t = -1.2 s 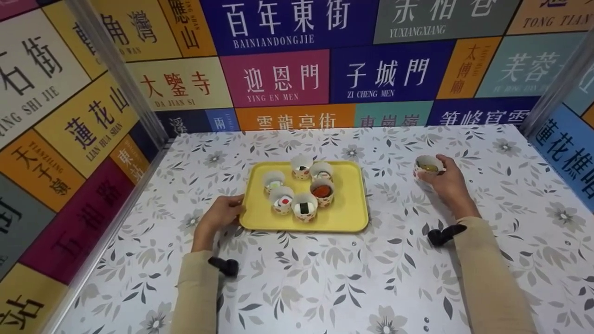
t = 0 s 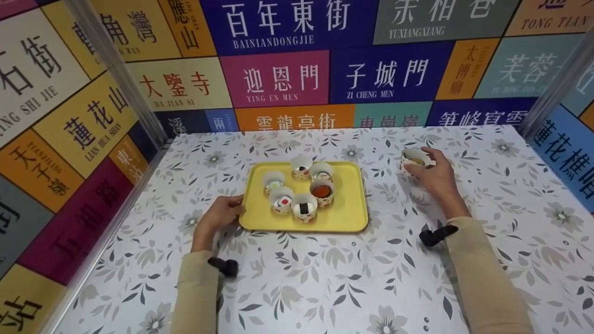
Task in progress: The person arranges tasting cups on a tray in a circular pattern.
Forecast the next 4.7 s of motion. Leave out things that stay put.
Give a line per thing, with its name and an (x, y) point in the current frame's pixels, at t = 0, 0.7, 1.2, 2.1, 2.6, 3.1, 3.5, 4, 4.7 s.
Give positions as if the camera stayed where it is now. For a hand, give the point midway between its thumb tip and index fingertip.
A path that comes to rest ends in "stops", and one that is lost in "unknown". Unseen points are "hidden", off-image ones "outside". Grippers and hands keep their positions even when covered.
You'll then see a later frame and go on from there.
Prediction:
patterned paper cup with yellow-green food: (417, 161) (390, 167) (379, 172) (345, 167) (320, 157) (302, 152) (287, 153) (279, 151) (274, 154)
right hand: (419, 150) (394, 158) (381, 162) (347, 159) (323, 150) (305, 145) (291, 148) (284, 145) (280, 148)

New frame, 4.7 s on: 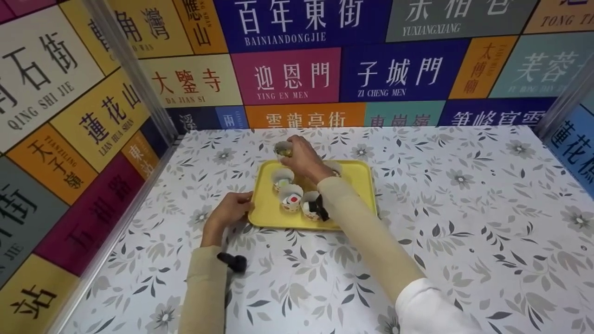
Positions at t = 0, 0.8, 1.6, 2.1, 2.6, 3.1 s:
patterned paper cup with yellow-green food: (284, 151) (290, 158) (290, 160) (291, 163) stops
right hand: (290, 145) (296, 155) (295, 155) (298, 158) (300, 155) (316, 137)

